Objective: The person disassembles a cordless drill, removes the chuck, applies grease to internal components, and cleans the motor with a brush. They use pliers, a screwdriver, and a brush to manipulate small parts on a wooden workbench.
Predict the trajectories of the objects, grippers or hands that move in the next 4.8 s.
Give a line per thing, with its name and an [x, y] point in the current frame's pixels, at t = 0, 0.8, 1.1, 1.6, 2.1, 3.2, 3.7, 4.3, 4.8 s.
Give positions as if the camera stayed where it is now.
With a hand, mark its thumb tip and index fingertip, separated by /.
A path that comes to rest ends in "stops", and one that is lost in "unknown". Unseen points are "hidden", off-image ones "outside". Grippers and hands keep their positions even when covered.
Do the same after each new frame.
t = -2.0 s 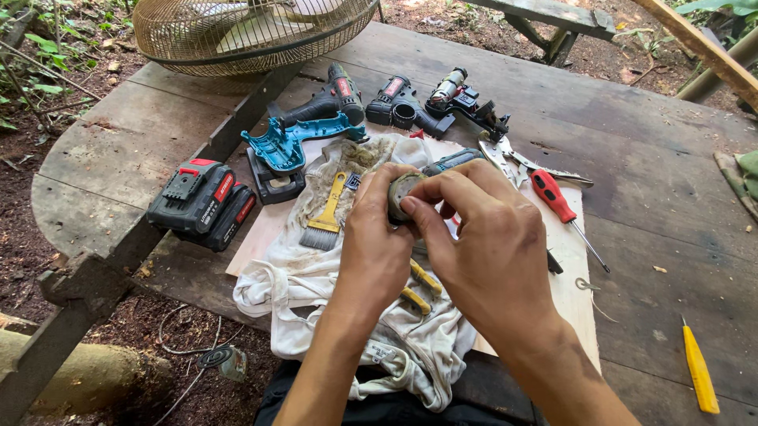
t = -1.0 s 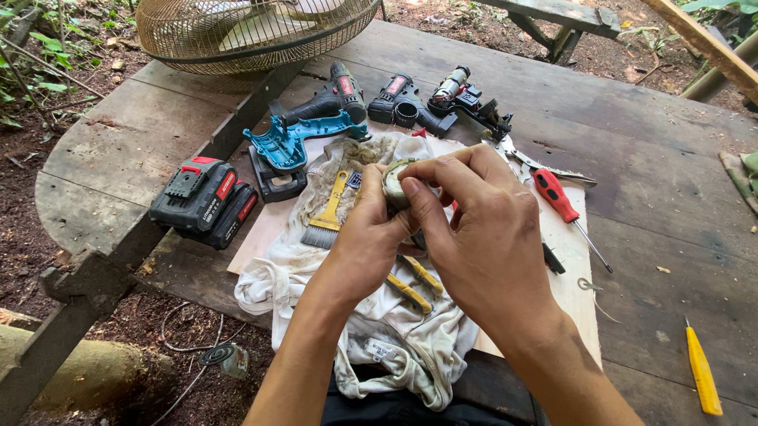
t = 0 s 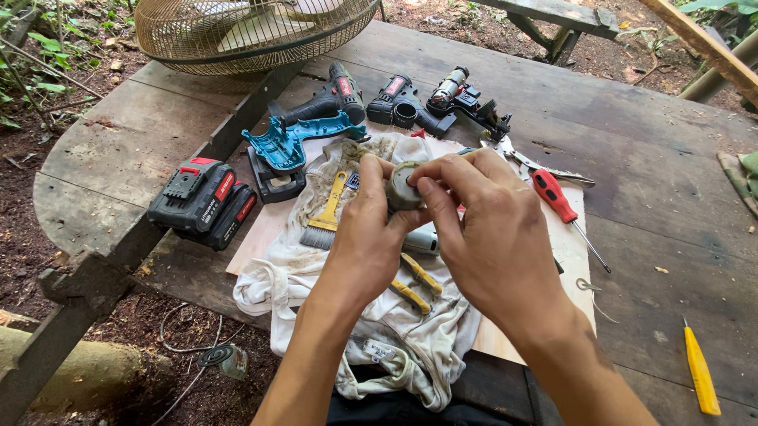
cylindrical drill gearbox with chuck: [404, 188] [397, 196] [398, 195] [401, 201] [401, 189] [371, 166] [371, 166] [388, 183] [376, 167]
round metal gearbox cover plate: [406, 183] [404, 193] [407, 193] [409, 200] [407, 187] [377, 165] [385, 173] [394, 183] [380, 165]
left hand: [420, 208]/[393, 179] [409, 219]/[384, 181] [414, 220]/[385, 181] [401, 218]/[387, 183] [410, 209]/[386, 178] [380, 180]/[365, 148] [382, 179]/[367, 150] [393, 199]/[381, 167] [386, 183]/[368, 155]
right hand: [424, 183]/[420, 174] [414, 196]/[421, 194] [419, 188]/[422, 178] [415, 193]/[419, 187] [437, 181]/[439, 171] [386, 179]/[387, 163] [385, 178]/[390, 162] [408, 142]/[421, 137] [425, 211]/[423, 209]

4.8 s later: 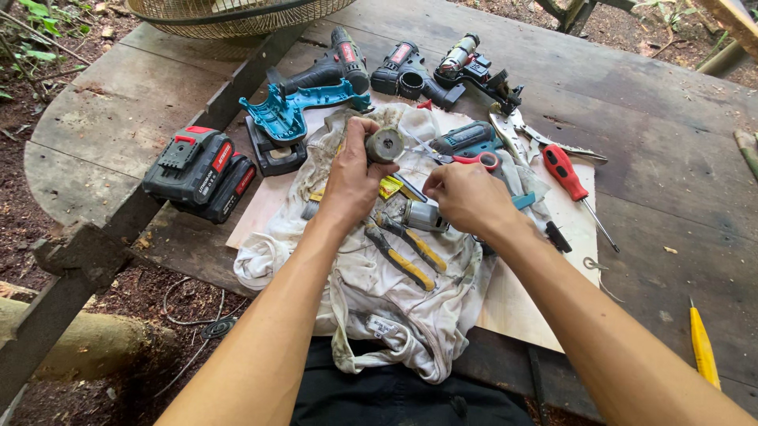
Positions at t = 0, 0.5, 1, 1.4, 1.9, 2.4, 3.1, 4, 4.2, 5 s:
cylindrical drill gearbox with chuck: [383, 147] [375, 137] [360, 128] [366, 132] [369, 135] [366, 130] [361, 131] [364, 138] [367, 139] [364, 131]
black and yellow screwdriver: [413, 189] [412, 186] [430, 144] [439, 123] [431, 128] [421, 133] [414, 177] hidden hidden [403, 184]
round metal gearbox cover plate: [387, 144] [378, 134] [361, 125] [368, 129] [372, 131] [368, 125] [361, 127] [366, 134] [368, 136] [368, 122]
left hand: [393, 163]/[374, 134] [391, 155]/[366, 126] [380, 146]/[356, 113] [387, 149]/[361, 119] [390, 152]/[364, 123] [385, 148]/[362, 119] [383, 148]/[359, 123] [373, 150]/[364, 125] [376, 152]/[369, 127] [371, 152]/[365, 116]
right hand: [432, 193]/[430, 191] [407, 195]/[421, 192] [447, 138]/[451, 153] [487, 101]/[469, 128] [468, 104]/[455, 134] [464, 121]/[440, 140] [438, 167]/[441, 181] [369, 135]/[390, 135] [377, 131]/[389, 132] [384, 110]/[388, 113]

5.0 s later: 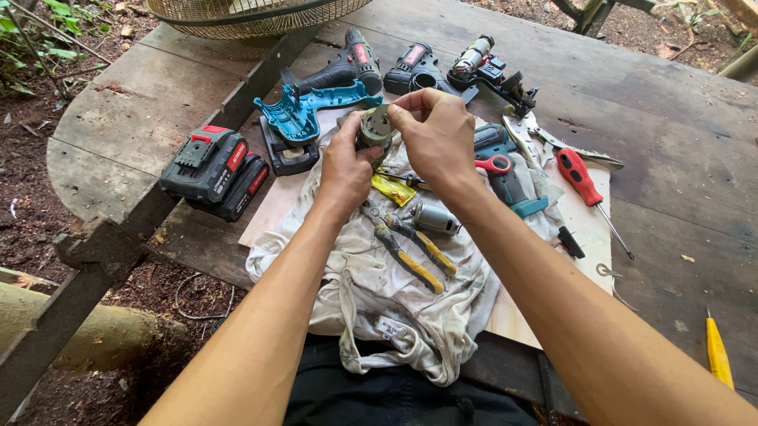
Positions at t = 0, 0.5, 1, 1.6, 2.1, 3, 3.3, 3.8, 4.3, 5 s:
round metal gearbox cover plate: [378, 121] [377, 121] [373, 124] [373, 127] [375, 126] [377, 131] [374, 131] [382, 131] stops
right hand: [394, 108]/[399, 111] [386, 107]/[393, 109] [382, 112]/[393, 113] [378, 120]/[394, 119] [386, 124]/[384, 114] [384, 138]/[390, 128] [378, 136]/[389, 129] [387, 134]/[384, 114] [383, 136]/[396, 127] [393, 126]/[399, 118]

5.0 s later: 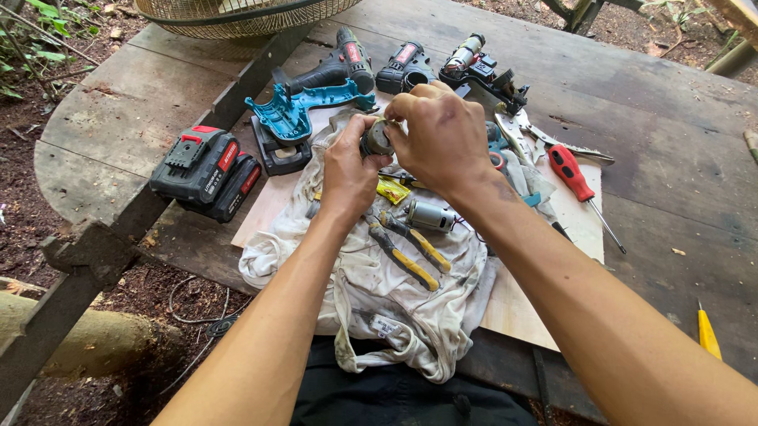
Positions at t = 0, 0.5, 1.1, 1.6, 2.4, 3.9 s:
black and yellow screwdriver: [410, 181] [410, 181] [410, 181] [410, 181] [413, 180] [422, 155]
right hand: [388, 127]/[394, 118] [385, 127]/[397, 126] [400, 119]/[400, 113] [425, 123]/[426, 117] [418, 175]/[418, 170] [416, 150]/[414, 138]

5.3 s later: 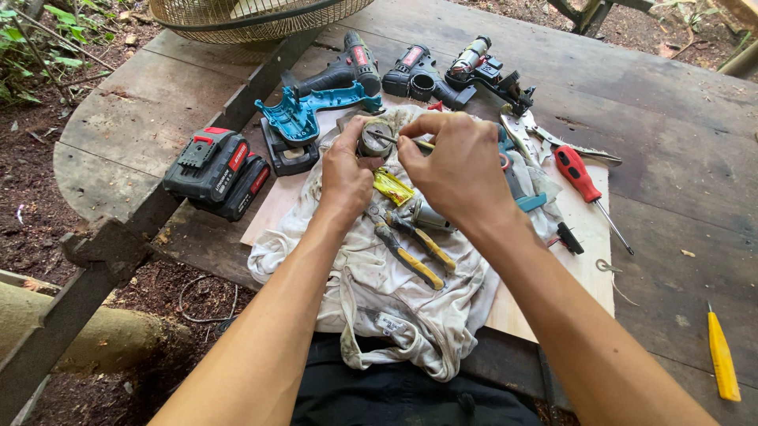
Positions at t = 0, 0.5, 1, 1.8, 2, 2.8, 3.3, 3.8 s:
cylindrical drill gearbox with chuck: [375, 141] [377, 130] [373, 129] [369, 130] [368, 128] [371, 131] [351, 129] [360, 133]
black and yellow screwdriver: [420, 144] [419, 129] [413, 128] [422, 116] [424, 113] [422, 114] [410, 137] [407, 146]
round metal gearbox cover plate: [378, 137] [378, 123] [373, 114] [366, 103] [363, 99] [364, 98] [350, 121] [361, 127]
left hand: [365, 164]/[380, 115] [376, 151]/[377, 117] [380, 140]/[373, 107] [376, 129]/[377, 104] [373, 125]/[376, 105] [372, 121]/[377, 101] [360, 149]/[349, 109] [376, 155]/[363, 118]
right hand: [399, 137]/[402, 129] [400, 131]/[407, 121] [389, 117]/[398, 115] [401, 107]/[409, 99] [404, 103]/[411, 94] [402, 108]/[408, 95] [401, 144]/[404, 120] [396, 150]/[397, 130]

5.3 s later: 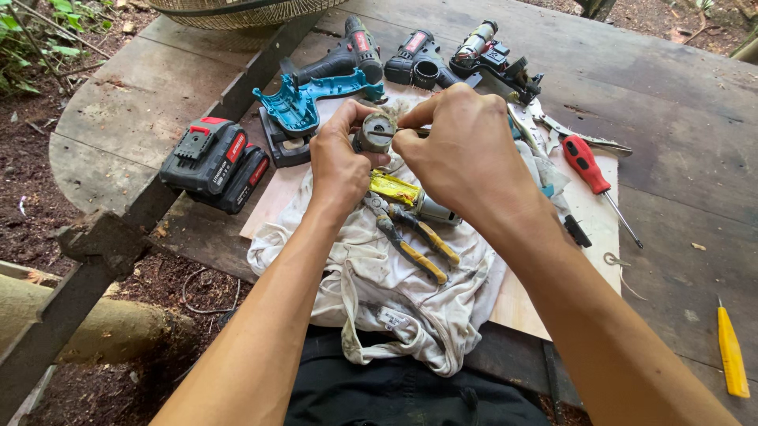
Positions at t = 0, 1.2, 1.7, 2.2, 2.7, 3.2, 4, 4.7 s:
cylindrical drill gearbox with chuck: [374, 134] [370, 133] [372, 133] [371, 132] [371, 132] [360, 120] stops
black and yellow screwdriver: [417, 135] [412, 137] [411, 128] [413, 139] [416, 137] [415, 127] [387, 112] [387, 115]
round metal gearbox cover plate: [378, 130] [373, 128] [375, 129] [373, 127] [377, 123] [369, 103] [360, 101] [368, 102]
left hand: [390, 161]/[376, 118] [386, 160]/[374, 120] [385, 160]/[375, 118] [384, 162]/[374, 118] [385, 161]/[376, 118] [378, 142]/[363, 95] [374, 123]/[354, 95] [375, 114]/[364, 85]
right hand: [405, 133]/[404, 122] [417, 131]/[415, 122] [422, 125]/[415, 121] [420, 134]/[410, 132] [420, 129]/[416, 146] [424, 124]/[411, 124] [390, 106]/[385, 105] [385, 114]/[386, 106]

